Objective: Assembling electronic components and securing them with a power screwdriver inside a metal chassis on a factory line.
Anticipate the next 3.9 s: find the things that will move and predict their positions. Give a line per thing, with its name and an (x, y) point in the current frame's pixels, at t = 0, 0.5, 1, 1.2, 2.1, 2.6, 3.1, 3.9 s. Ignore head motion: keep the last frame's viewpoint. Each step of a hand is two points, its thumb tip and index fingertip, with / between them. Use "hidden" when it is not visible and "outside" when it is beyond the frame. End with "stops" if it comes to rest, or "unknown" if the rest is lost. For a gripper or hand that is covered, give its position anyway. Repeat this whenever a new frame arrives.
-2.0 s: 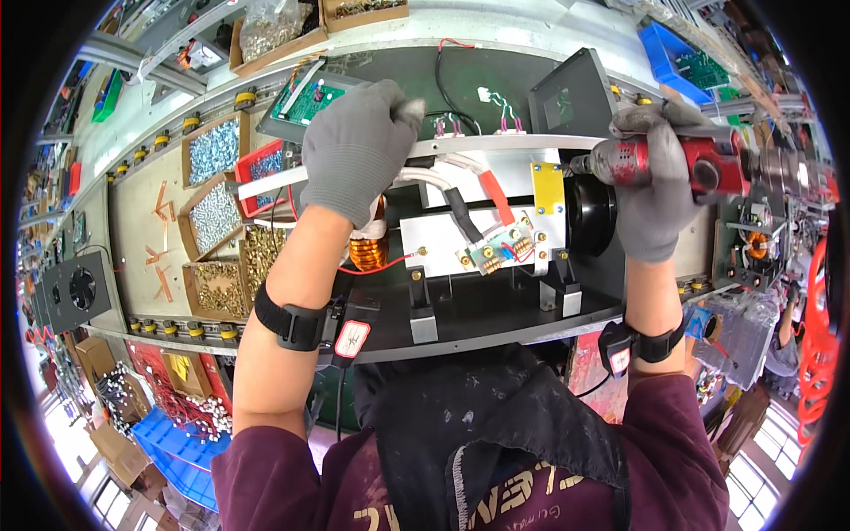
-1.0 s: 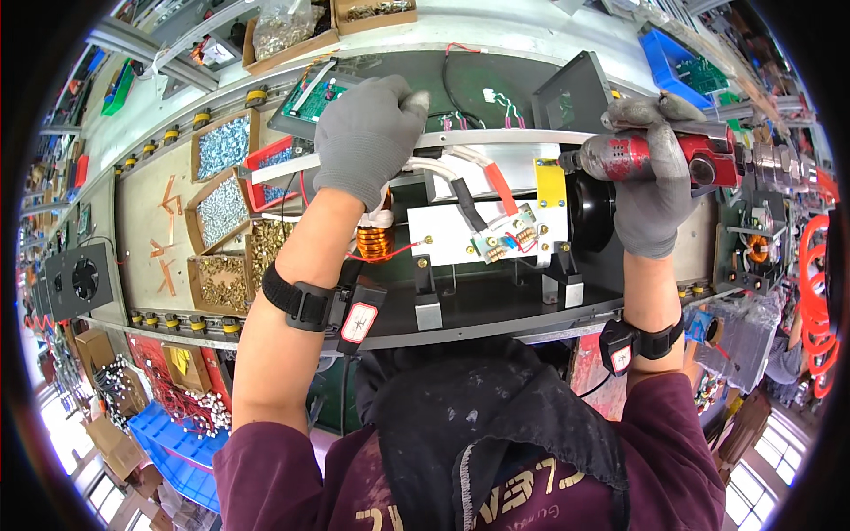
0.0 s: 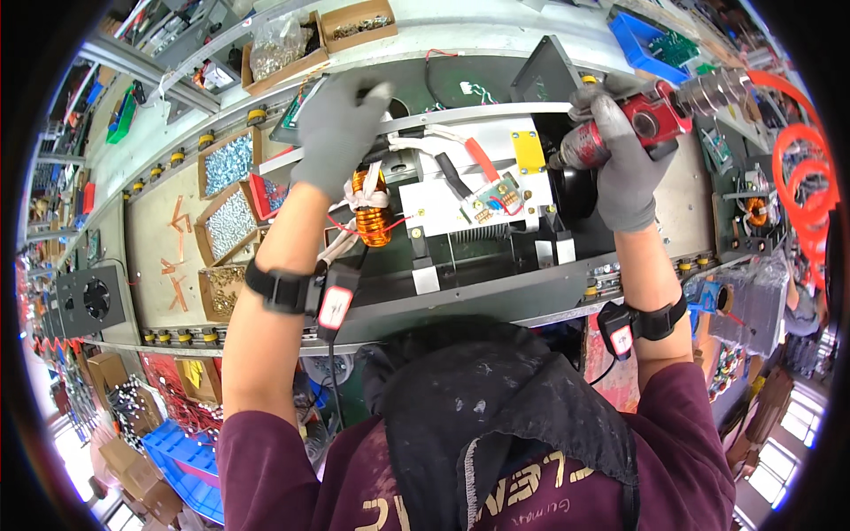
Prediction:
red pneumatic screwdriver: (630, 127) (670, 295) (623, 335) (617, 335) (606, 370) stops
metal chassis with copper coil and wiring: (458, 212) (437, 205) (446, 202) (443, 202) (463, 207) (501, 199) (602, 183) (667, 179)
dark green pallet: (452, 199) (452, 199) (452, 199) (452, 199) (451, 206) (465, 209) (568, 198) (617, 196)
metal chassis with fan and white block: (90, 300) (90, 300) (90, 300) (90, 300) (90, 300) (90, 300) (90, 300) (141, 274)
left hand: (386, 92)/(375, 90) (245, 272)/(241, 270) (373, 157)/(361, 135) (373, 152)/(352, 140) (343, 304)/(332, 297) (368, 290)/(365, 280) (314, 259)/(313, 258) (209, 306)/(191, 304)
right hand: (606, 106)/(622, 83) (650, 297)/(663, 290) (617, 337)/(628, 334) (612, 338)/(627, 333) (296, 327)/(286, 299) (345, 284)/(351, 277) (503, 247)/(503, 235) (369, 227)/(373, 210)

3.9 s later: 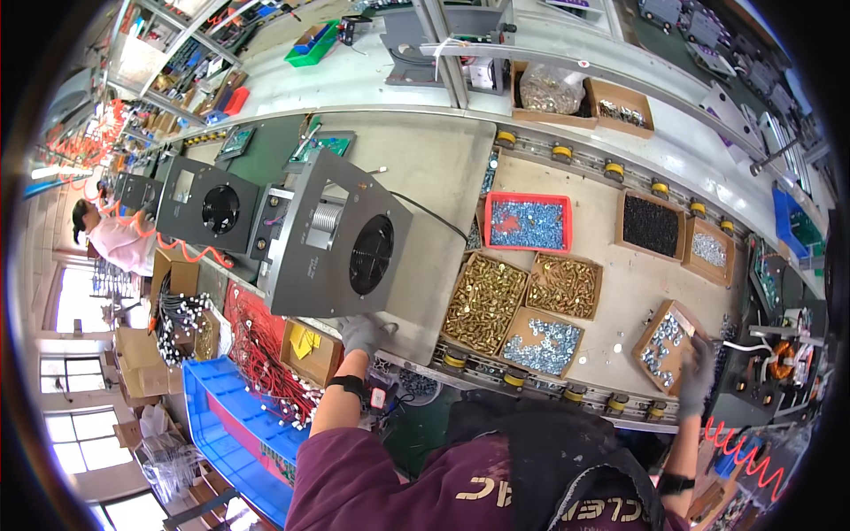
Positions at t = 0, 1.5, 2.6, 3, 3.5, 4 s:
metal chassis with fan and white block: (332, 242) (274, 228) (355, 257) (558, 317) (717, 378) (720, 371)
beige pallet: (392, 239) (344, 225) (394, 241) (545, 274) (676, 334) (693, 340)
black fan cable with white plug: (432, 215) (380, 172) (436, 91) (744, 285) stops
left hand: (393, 325)/(360, 307) (346, 304)/(316, 279) (439, 361)/(424, 326) (533, 393)/(547, 371) (641, 433)/(650, 407) (656, 445)/(664, 417)
right hand: (688, 353)/(695, 339) (411, 224)/(406, 224) (515, 55)/(496, 14) (716, 388)/(718, 373) (746, 497)/(749, 493) (766, 461)/(771, 461)

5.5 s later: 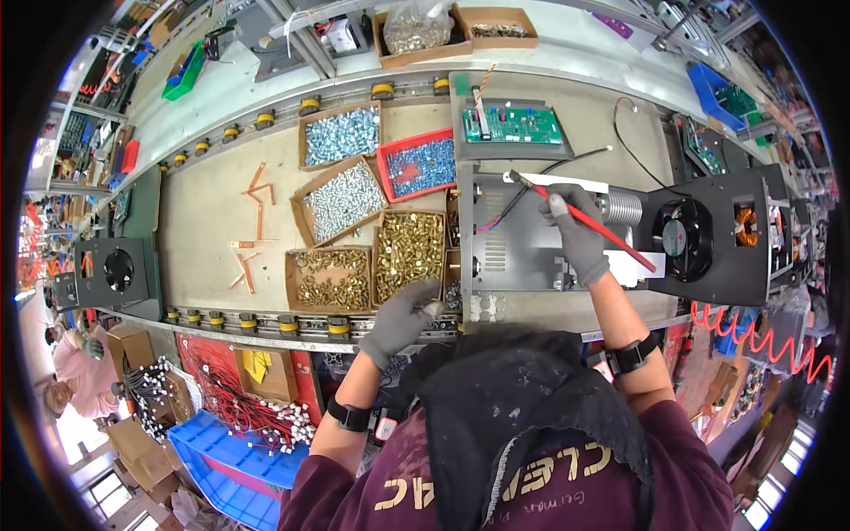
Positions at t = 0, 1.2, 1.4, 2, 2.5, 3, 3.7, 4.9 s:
long red-handled brush: (584, 219) (707, 322) (726, 438) (767, 365) (759, 340) hidden hidden hidden
left hand: (442, 306)/(437, 281) (483, 331)/(482, 306) (518, 330)/(520, 309) (623, 353)/(616, 333) (629, 354)/(622, 334) (575, 336)/(562, 321) (294, 257)/(283, 255) (282, 285)/(282, 284)
right hand: (555, 198)/(551, 195) (679, 306)/(670, 290) (724, 430)/(723, 408) (766, 368)/(772, 362) (754, 343)/(758, 336) (689, 345)/(690, 340) (639, 279)/(646, 270) (654, 244)/(653, 239)

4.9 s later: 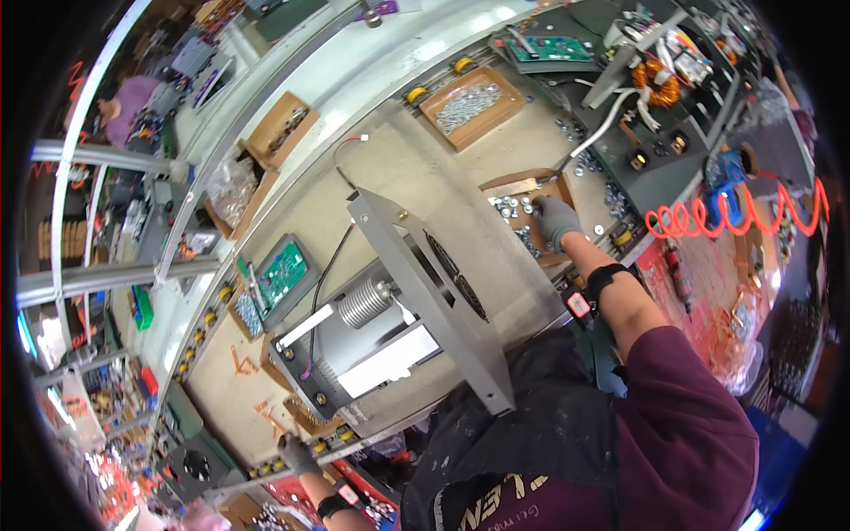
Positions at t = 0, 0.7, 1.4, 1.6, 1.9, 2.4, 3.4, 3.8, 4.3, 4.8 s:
flat copper strip: (276, 427) (358, 423) (359, 416) (357, 418) hidden hidden hidden hidden hidden hidden
left hand: (286, 431)/(287, 429) (345, 431)/(345, 430) (347, 423)/(346, 421) (343, 425)/(343, 423) (330, 445)/(328, 441) (324, 438)/(322, 435) (322, 403)/(323, 400) (328, 405)/(330, 400) (300, 405)/(299, 398) (310, 375)/(308, 371)
right hand: (541, 210)/(540, 204) (598, 284)/(589, 281) (604, 346)/(598, 337) (605, 345)/(598, 338) (602, 343)/(593, 338) (569, 335)/(564, 330) (471, 386)/(455, 380) (431, 379)/(422, 362) (391, 359)/(392, 337) (394, 344)/(391, 327)

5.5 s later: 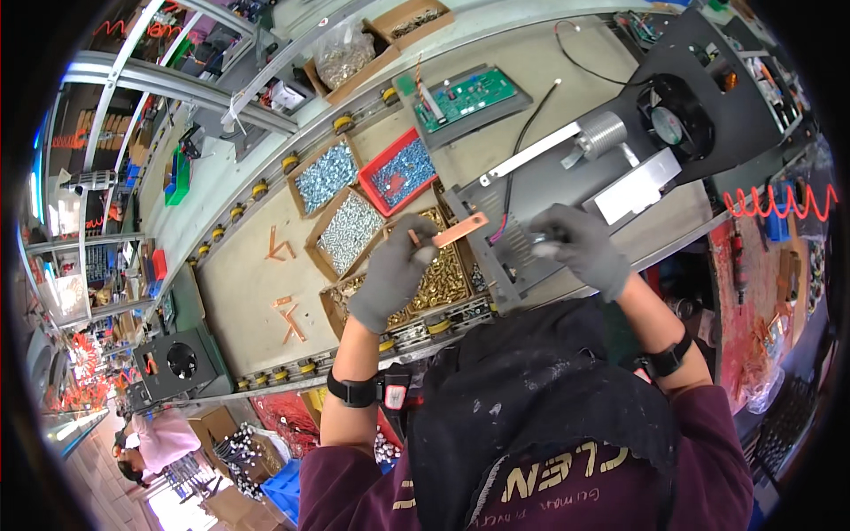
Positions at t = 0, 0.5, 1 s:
flat copper strip: (458, 230) (487, 201) (490, 172)
left hand: (430, 249)/(426, 231) (482, 200)/(479, 185) (487, 184)/(491, 158)
right hand: (539, 250)/(539, 224) (508, 220)/(505, 203) (497, 214)/(504, 208)

